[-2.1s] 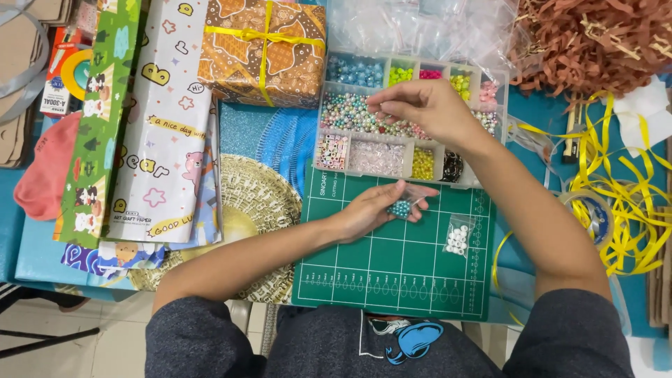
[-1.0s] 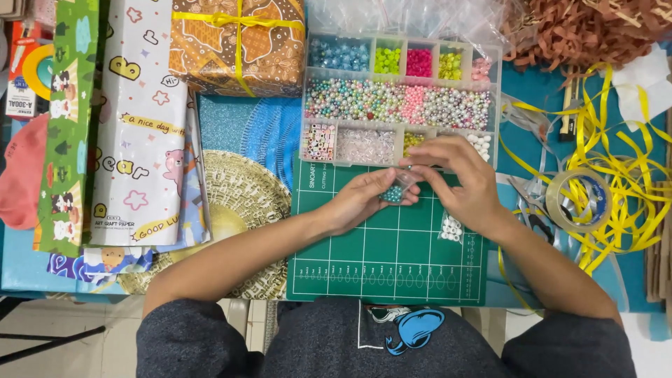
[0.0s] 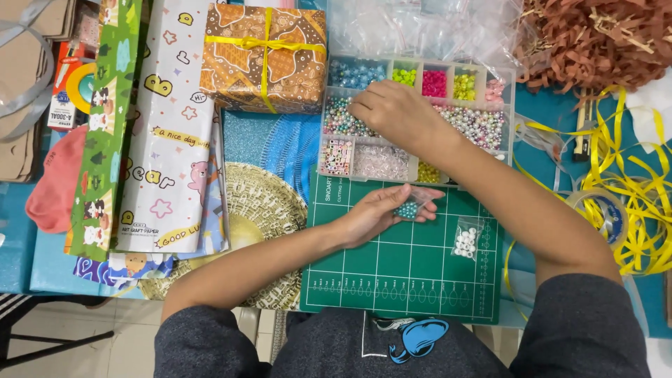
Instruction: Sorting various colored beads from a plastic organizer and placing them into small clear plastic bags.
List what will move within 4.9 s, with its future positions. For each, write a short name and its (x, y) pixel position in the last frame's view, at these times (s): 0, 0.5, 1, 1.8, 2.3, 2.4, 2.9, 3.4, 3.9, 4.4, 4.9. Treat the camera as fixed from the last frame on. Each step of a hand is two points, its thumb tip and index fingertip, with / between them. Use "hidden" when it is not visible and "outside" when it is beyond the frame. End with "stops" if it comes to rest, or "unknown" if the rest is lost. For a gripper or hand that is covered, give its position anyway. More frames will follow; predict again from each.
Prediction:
right hand: (361, 107)/(360, 111) (354, 117)/(364, 110) (422, 169)/(424, 168) (432, 191)/(417, 184) (390, 116)/(380, 111) (371, 111)/(358, 110) (356, 104)/(339, 104) (362, 113)/(357, 107) (365, 103)/(358, 106) (339, 132)/(336, 128) (341, 130)/(339, 123)

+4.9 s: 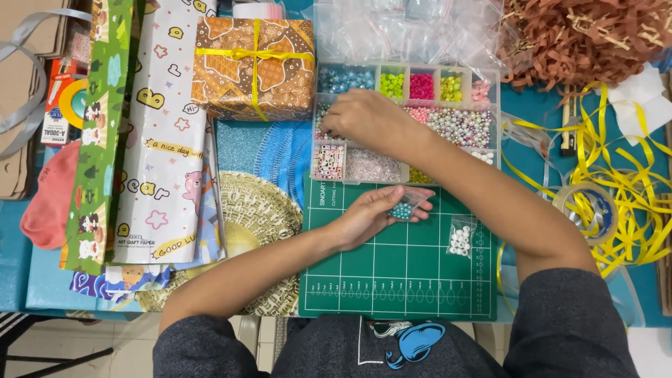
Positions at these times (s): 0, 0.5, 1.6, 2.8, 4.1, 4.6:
right hand: (332, 136)/(330, 129) (357, 116)/(352, 116) (351, 122)/(348, 121) (425, 198)/(420, 192) (375, 128)/(368, 123) (370, 123)/(363, 120)

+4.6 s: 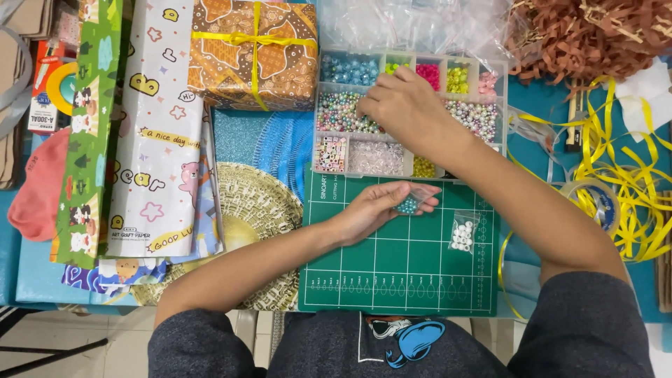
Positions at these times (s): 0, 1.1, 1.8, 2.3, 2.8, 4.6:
small clear bag of turquoise beads: (411, 203) (410, 202) (409, 202) (409, 203) (408, 206) (441, 230)
left hand: (410, 189)/(435, 190) (410, 182)/(436, 188) (407, 182)/(434, 188) (409, 187)/(430, 190) (411, 191)/(429, 190) (428, 205)/(442, 211)
right hand: (373, 114)/(366, 111) (362, 118)/(372, 116) (411, 126)/(398, 117) (430, 197)/(424, 191) (432, 197)/(423, 190) (454, 228)/(446, 205)

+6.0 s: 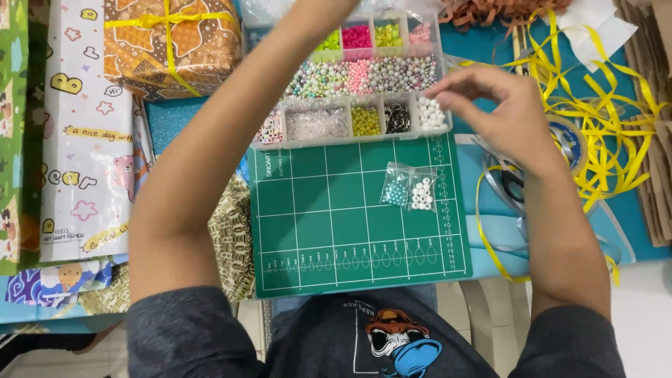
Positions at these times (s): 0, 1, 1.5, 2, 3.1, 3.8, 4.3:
left hand: (356, 9)/(369, 17) (366, 169)/(352, 157) (357, 155)/(357, 154) (356, 159)/(356, 152) (353, 156)/(379, 160) (349, 148)/(377, 151) (349, 149)/(377, 151)
right hand: (436, 99)/(430, 94) (365, 154)/(364, 142) (362, 156)/(357, 146) (359, 155)/(360, 151) (364, 163)/(354, 169) (363, 150)/(368, 156) (360, 150)/(367, 156)

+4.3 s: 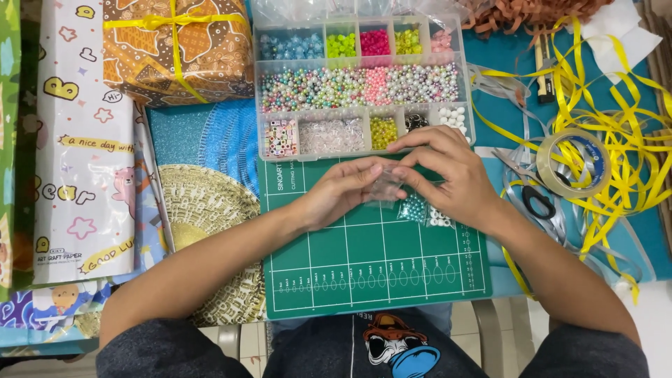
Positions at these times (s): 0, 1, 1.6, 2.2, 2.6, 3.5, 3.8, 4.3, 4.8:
handful of yellow-green beads: hidden hidden hidden hidden (405, 36) (418, 14) (412, 50) (400, 150) (398, 154)
right hand: (391, 168)/(397, 174) (454, 59)/(451, 41) (412, 43)/(406, 41) (392, 41)/(394, 39) (401, 32)/(399, 22) (412, 25)/(408, 13) (417, 58)/(403, 46) (408, 148)/(394, 140) (409, 158)/(389, 158)

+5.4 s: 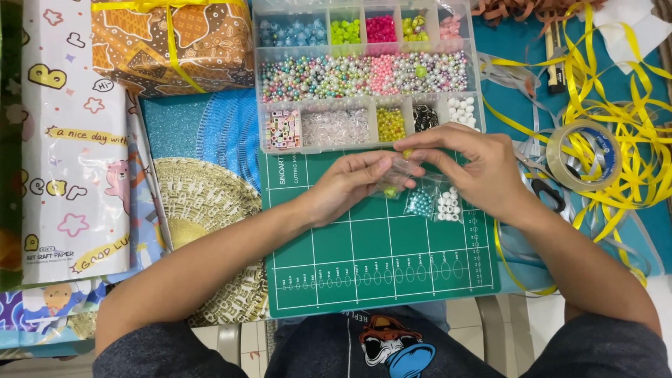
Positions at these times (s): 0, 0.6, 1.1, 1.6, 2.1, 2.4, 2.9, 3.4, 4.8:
round yellow-green bead: (421, 71) (421, 71) (421, 71) (409, 112) (397, 152) hidden hidden hidden hidden
right hand: (413, 152)/(402, 144) (411, 156)/(403, 133) (451, 102)/(439, 92) (417, 83)/(412, 71) (406, 147)/(394, 122) (411, 146)/(393, 120) (416, 43)/(416, 19) (413, 22)/(414, 24) (411, 158)/(400, 148)

